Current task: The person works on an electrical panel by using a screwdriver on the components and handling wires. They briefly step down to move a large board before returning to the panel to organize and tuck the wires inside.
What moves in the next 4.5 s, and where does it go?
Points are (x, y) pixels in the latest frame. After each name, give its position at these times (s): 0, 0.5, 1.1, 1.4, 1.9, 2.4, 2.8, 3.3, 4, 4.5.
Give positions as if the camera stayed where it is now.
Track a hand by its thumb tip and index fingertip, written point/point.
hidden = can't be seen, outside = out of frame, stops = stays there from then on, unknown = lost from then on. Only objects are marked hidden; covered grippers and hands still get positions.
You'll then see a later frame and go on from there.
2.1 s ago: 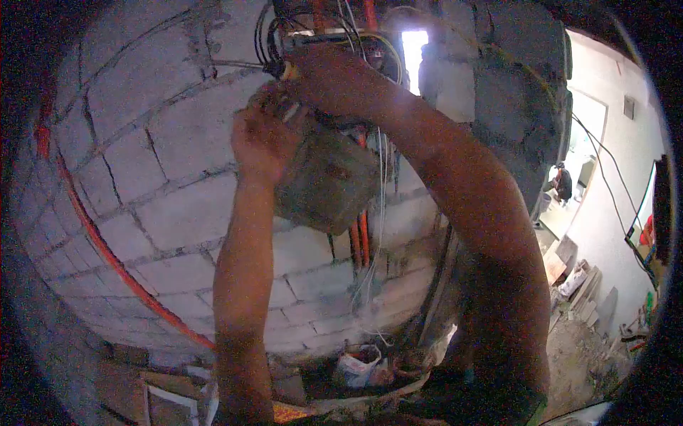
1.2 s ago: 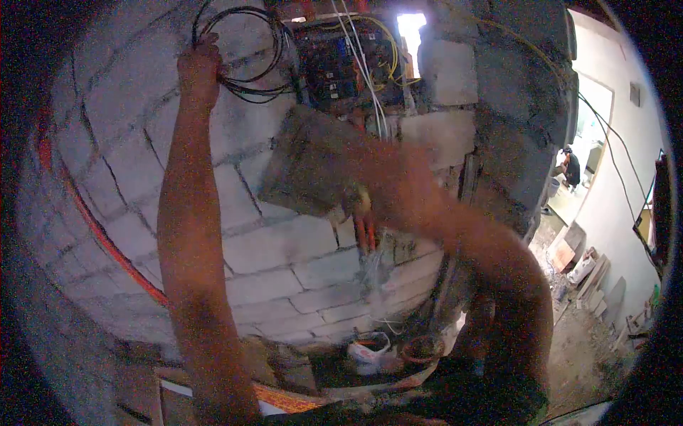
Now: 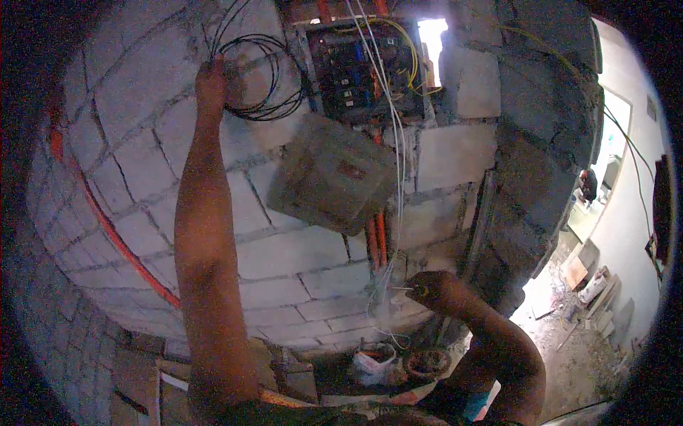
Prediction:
yellow-handled screwdriver: (414, 290) (414, 283) (424, 219) (404, 151) (395, 170) (327, 143) (312, 116) (478, 153) (289, 13) (436, 194)
coiled black wires: (261, 77) (257, 68) (261, 68) (265, 70) (271, 70) (277, 67) (268, 59) (255, 49) (282, 79) (271, 47)
long white wires: (399, 154) (399, 154) (399, 154) (402, 144) (385, 139) (264, 105) (269, 118) (297, 96) (315, 114) (297, 131)
left hand: (220, 54)/(219, 64) (215, 47)/(216, 57) (217, 48)/(219, 62) (236, 48)/(220, 55) (237, 46)/(238, 51) (244, 37)/(261, 43) (224, 26)/(235, 36) (218, 20)/(227, 34) (276, 4)/(288, 22) (226, 15)/(235, 15)
right hand: (410, 300)/(411, 288) (411, 292)/(413, 282) (420, 227)/(422, 212) (393, 152)/(405, 143) (393, 171)/(398, 144) (328, 145)/(307, 100) (300, 141)/(312, 138) (450, 171)/(448, 160) (275, 35)/(291, 18) (417, 212)/(415, 215)

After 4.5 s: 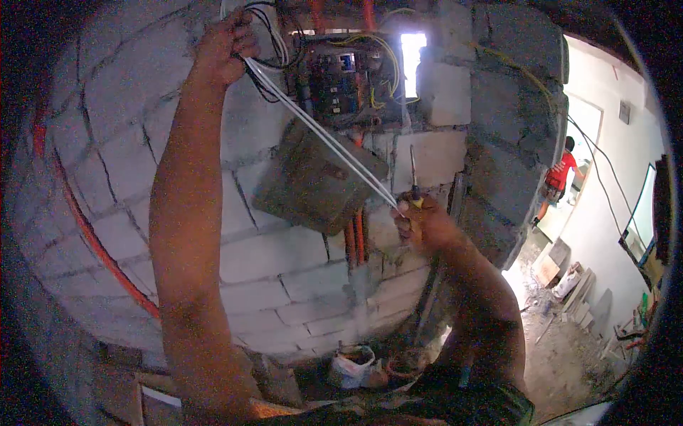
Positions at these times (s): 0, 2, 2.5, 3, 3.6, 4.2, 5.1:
yellow-handled screwdriver: (415, 192) hidden (394, 233) (375, 235) (406, 227) (413, 223) (469, 144)
coiled black wires: (272, 53) hidden (281, 137) (283, 135) (286, 114) (298, 99) (243, 100)
long white wires: (315, 128) hidden (372, 198) (332, 207) (374, 167) (319, 105) (279, 78)

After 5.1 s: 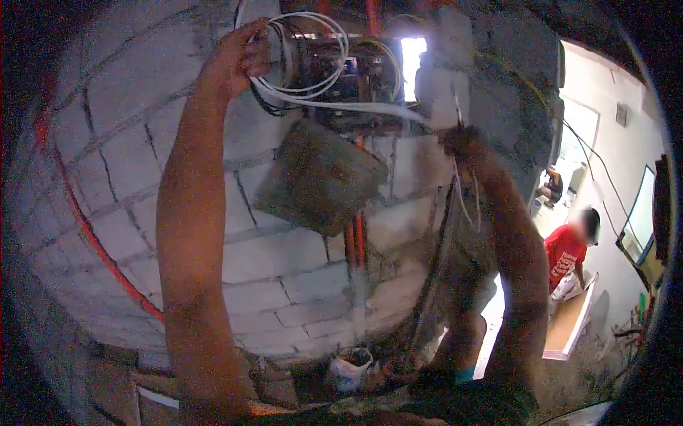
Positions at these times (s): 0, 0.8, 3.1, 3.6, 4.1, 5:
yellow-handled screwdriver: (461, 130) (334, 61) hidden hidden outside outside
coiled black wires: (280, 80) (323, 75) hidden hidden hidden hidden
long white wires: (304, 69) (346, 43) hidden hidden hidden hidden
left hand: (260, 22)/(264, 31) (323, 27)/(332, 31) unknown
right hand: (443, 137)/(441, 138) (336, 64)/(343, 46) unknown

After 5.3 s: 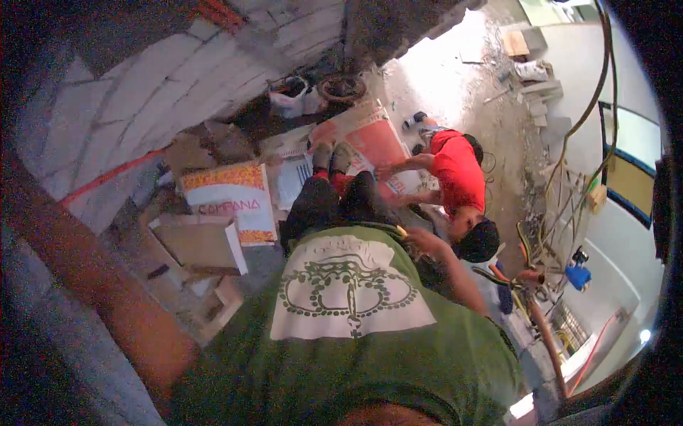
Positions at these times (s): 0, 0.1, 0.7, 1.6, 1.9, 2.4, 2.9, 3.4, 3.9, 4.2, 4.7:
yellow-handled screwdriver: (403, 232) (392, 222) hidden hidden hidden hidden hidden hidden hidden hidden hidden
right hand: (406, 247)/(400, 241) (390, 232)/(387, 226) (386, 216)/(380, 208) (399, 191)/(399, 188) (320, 100)/(316, 89) unknown

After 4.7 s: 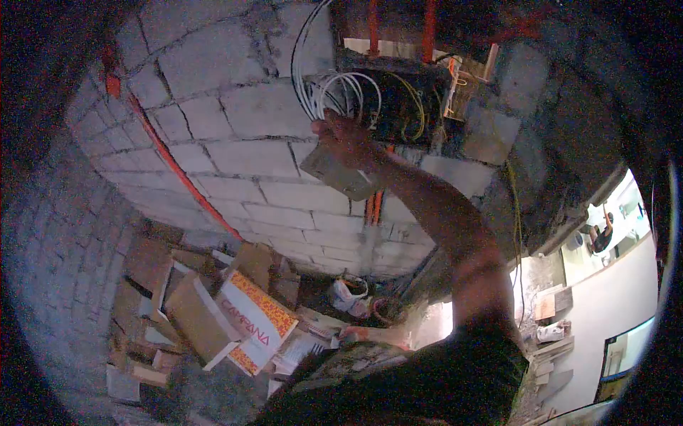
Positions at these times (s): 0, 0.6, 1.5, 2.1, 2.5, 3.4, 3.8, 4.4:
coiled black wires: (333, 101) (338, 101) (336, 101) (346, 103) (367, 100) (358, 109) (354, 104) (348, 107)
long white wires: (344, 101) (350, 101) (352, 102) (358, 103) (379, 90) (370, 108) (368, 109) (362, 115)
roll of dark electrical tape: hidden hidden hidden hidden (265, 247) (295, 146) (314, 137) (316, 128)
left hand: (313, 343)/(308, 336) (305, 361)/(305, 360) (305, 357)/(306, 357) (289, 364)/(292, 363) (250, 258)/(266, 248) (305, 152)/(287, 135) (314, 134)/(313, 129) (317, 120)/(315, 116)
right hand: (312, 132)/(321, 124) (324, 131)/(332, 122) (321, 127)/(330, 125) (331, 137)/(336, 126) (373, 132)/(363, 117) (347, 157)/(337, 130) (335, 145)/(340, 130) (329, 142)/(329, 134)

